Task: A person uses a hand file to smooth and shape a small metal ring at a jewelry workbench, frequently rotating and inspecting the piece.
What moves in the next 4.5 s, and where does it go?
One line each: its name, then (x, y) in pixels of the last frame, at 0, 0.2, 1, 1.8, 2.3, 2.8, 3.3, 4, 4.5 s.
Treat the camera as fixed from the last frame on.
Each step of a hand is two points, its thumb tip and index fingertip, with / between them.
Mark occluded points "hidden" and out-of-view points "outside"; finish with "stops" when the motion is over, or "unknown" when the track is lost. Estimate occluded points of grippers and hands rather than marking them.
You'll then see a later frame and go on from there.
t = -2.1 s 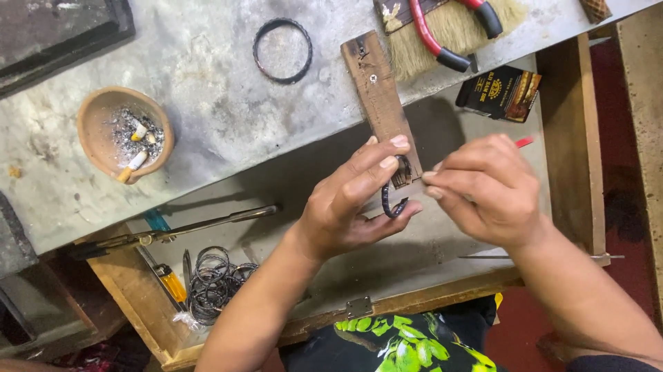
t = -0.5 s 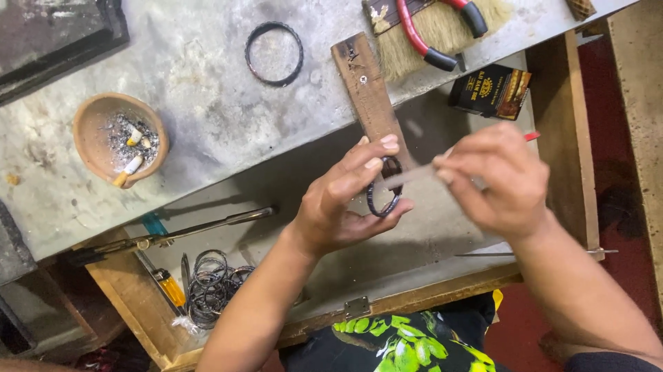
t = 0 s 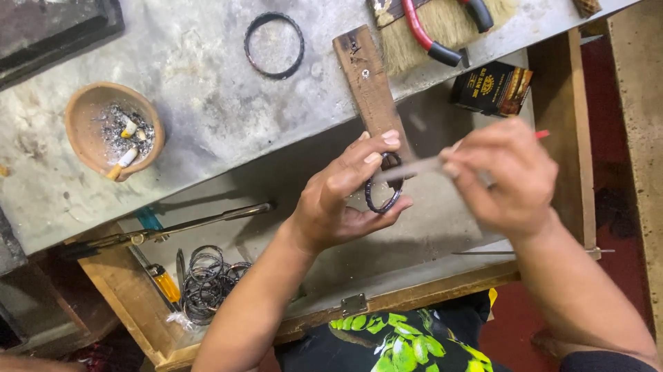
dark patterned metal ring: (383, 183) (385, 185) (385, 211) (404, 257) (394, 187) (398, 190) (394, 187) stops
hand file with red tip: (450, 162) (454, 156) (489, 175) (458, 217) (445, 180) (454, 162) (439, 175) (456, 157) (450, 159)
left hand: (410, 206)/(378, 164) (411, 205)/(381, 164) (417, 258)/(368, 181) (429, 288)/(400, 241) (420, 204)/(395, 157) (420, 203)/(401, 162) (420, 200)/(397, 156) (413, 200)/(388, 159) (411, 200)/(392, 159)
right hand: (444, 168)/(450, 156) (450, 156)/(451, 152) (458, 193)/(448, 173) (430, 239)/(422, 233) (429, 185)/(427, 170) (435, 169)/(440, 156) (424, 183)/(424, 166) (444, 156)/(446, 145) (436, 164)/(440, 150)

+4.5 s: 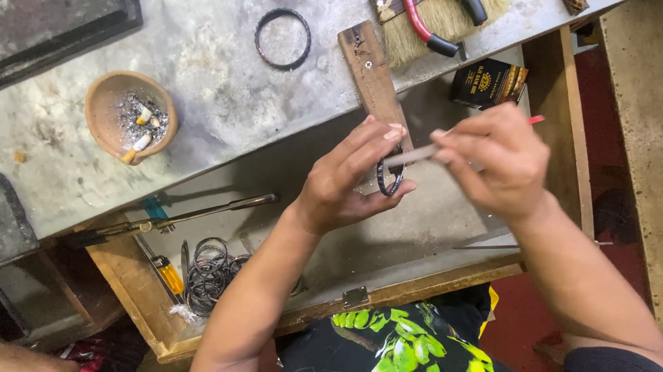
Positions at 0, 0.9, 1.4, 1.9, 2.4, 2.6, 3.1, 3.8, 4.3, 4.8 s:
dark patterned metal ring: (391, 169) (398, 222) (396, 235) (406, 228) (419, 210) (419, 212) (402, 171) (396, 172) (388, 173) (397, 173)
hand file with red tip: (450, 147) (459, 196) (457, 221) (463, 214) (447, 171) (448, 172) (462, 160) (448, 150) (432, 163) (457, 144)
left hand: (412, 186)/(394, 141) (430, 255)/(389, 202) (425, 279)/(384, 200) (429, 269)/(408, 192) (429, 233)/(425, 178) (442, 224)/(423, 177) (431, 192)/(401, 141) (428, 195)/(394, 140) (422, 195)/(381, 146) (428, 190)/(396, 142)
right hand: (436, 151)/(440, 139) (439, 213)/(422, 195) (433, 245)/(416, 243) (439, 238)/(427, 230) (431, 188)/(412, 173) (430, 186)/(420, 178) (452, 163)/(459, 150) (429, 159)/(435, 152) (423, 170)/(427, 160) (443, 154)/(449, 142)

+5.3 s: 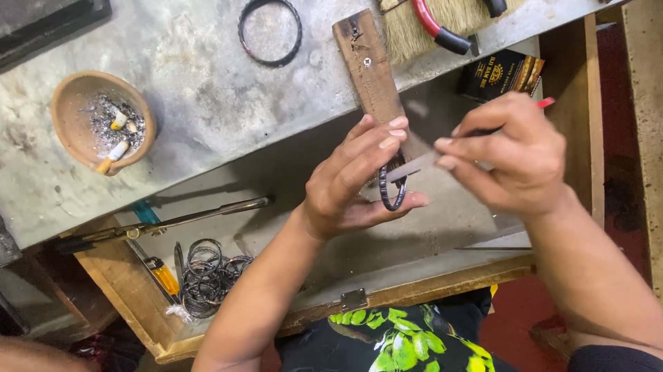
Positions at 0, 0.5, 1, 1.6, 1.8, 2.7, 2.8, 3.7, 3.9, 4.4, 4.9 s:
dark patterned metal ring: (392, 181) (389, 179) (383, 179) (397, 250) (406, 249) (405, 258) (406, 267) (403, 274) (403, 275) (411, 294) (400, 296)
hand file with red tip: (452, 149) (438, 157) (514, 130) (474, 239) (470, 241) (455, 259) (447, 260) (450, 270) (449, 269) (476, 265) (466, 261)
left hand: (428, 200)/(394, 148) (424, 202)/(386, 148) (418, 217)/(372, 145) (426, 311)/(383, 221) (434, 304)/(393, 218) (392, 265)/(399, 246) (392, 267)/(400, 263) (401, 291)/(400, 276) (400, 291)/(399, 276) (394, 283)/(398, 266) (397, 285)/(410, 285)
right hand: (435, 161)/(441, 145) (424, 168)/(429, 151) (518, 133)/(512, 123) (438, 266)/(428, 262) (436, 272)/(424, 266) (428, 273)/(423, 271) (427, 272)/(420, 274) (420, 280)/(416, 287) (421, 281)/(414, 286) (440, 276)/(421, 273) (417, 268)/(402, 260)

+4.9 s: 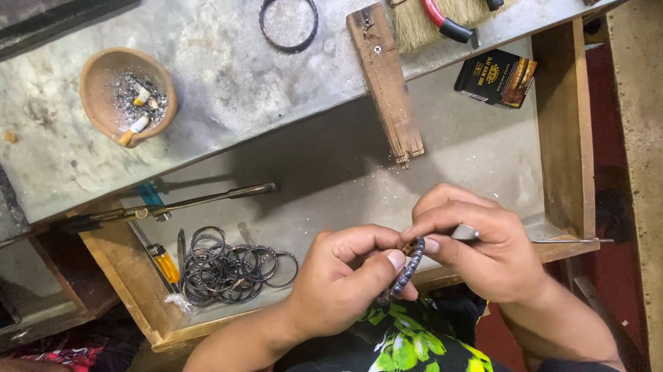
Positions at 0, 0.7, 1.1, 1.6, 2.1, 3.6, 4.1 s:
dark patterned metal ring: (404, 269) (408, 275) (408, 278) (434, 269) (433, 275) (408, 231) (396, 245)
hand file with red tip: (466, 234) (473, 241) (472, 248) (475, 219) (474, 224) (425, 253) (422, 254)
left hand: (401, 258)/(413, 260) (405, 260)/(418, 263) (406, 264)/(417, 269) (405, 253)/(433, 261) (409, 257)/(428, 268) (411, 267)/(406, 252) (412, 282)/(413, 214)
right hand: (421, 241)/(406, 235) (428, 245)/(414, 240) (429, 249)/(412, 245) (445, 235)/(420, 230) (436, 239)/(419, 235) (430, 264)/(414, 270) (426, 267)/(406, 273)

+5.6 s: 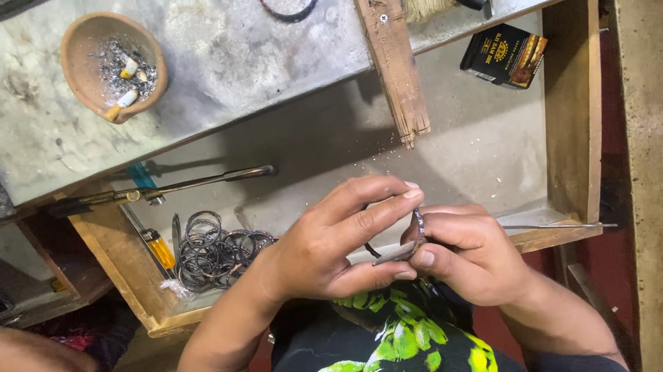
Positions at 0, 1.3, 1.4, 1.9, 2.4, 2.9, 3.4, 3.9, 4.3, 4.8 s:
dark patterned metal ring: (395, 232) (364, 218) (365, 217) (393, 225) (399, 236) (388, 227) (393, 237) (395, 243) (414, 254) (415, 228)
hand file with red tip: (414, 248) (443, 219) (473, 198) (463, 227) (461, 238) (465, 201) (457, 203) (465, 213) (477, 216) (492, 182)
left hand: (407, 271)/(411, 198) (389, 271)/(366, 176) (382, 266)/(373, 177) (387, 247)/(385, 215) (401, 248)/(398, 229) (381, 212)/(393, 211) (392, 224)/(401, 225) (394, 229)/(407, 230) (398, 232)/(418, 241) (391, 236)/(398, 234)
right hand: (415, 251)/(420, 263) (429, 240)/(437, 234) (450, 221)/(457, 224) (417, 231)/(411, 225) (412, 238)/(407, 225) (417, 207)/(404, 188) (409, 214)/(401, 208) (415, 223)/(407, 218) (434, 227)/(414, 217) (444, 194)/(432, 179)

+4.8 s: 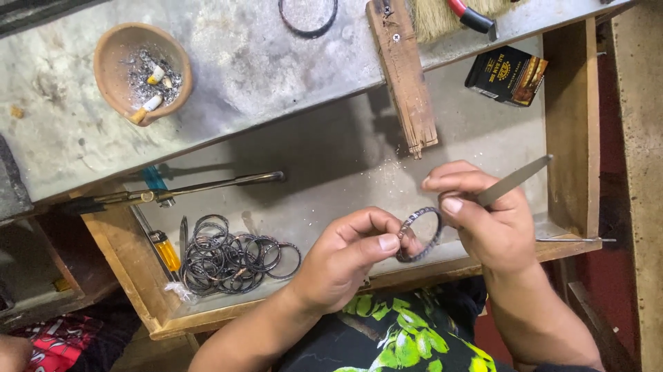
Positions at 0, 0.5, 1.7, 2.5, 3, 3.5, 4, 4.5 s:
dark patterned metal ring: (418, 235) (412, 220) (405, 261) (368, 253) (369, 264) (370, 262) (381, 264) (391, 246)
hand file with red tip: (492, 193) (450, 241) (456, 265) (410, 256) (408, 268) (410, 277) (423, 272) (446, 257)
left hand: (395, 242)/(402, 241) (379, 226)/(387, 228) (364, 260)/(383, 261) (337, 247)/(348, 253) (361, 244)/(379, 242) (367, 245)/(380, 228) (368, 247)/(382, 235) (355, 245)/(371, 237)
right hand: (446, 204)/(434, 189) (395, 258)/(414, 183) (404, 311)/(400, 224) (375, 297)/(374, 198) (371, 309)/(369, 213) (374, 312)/(370, 217) (377, 311)/(373, 216) (400, 301)/(400, 203)

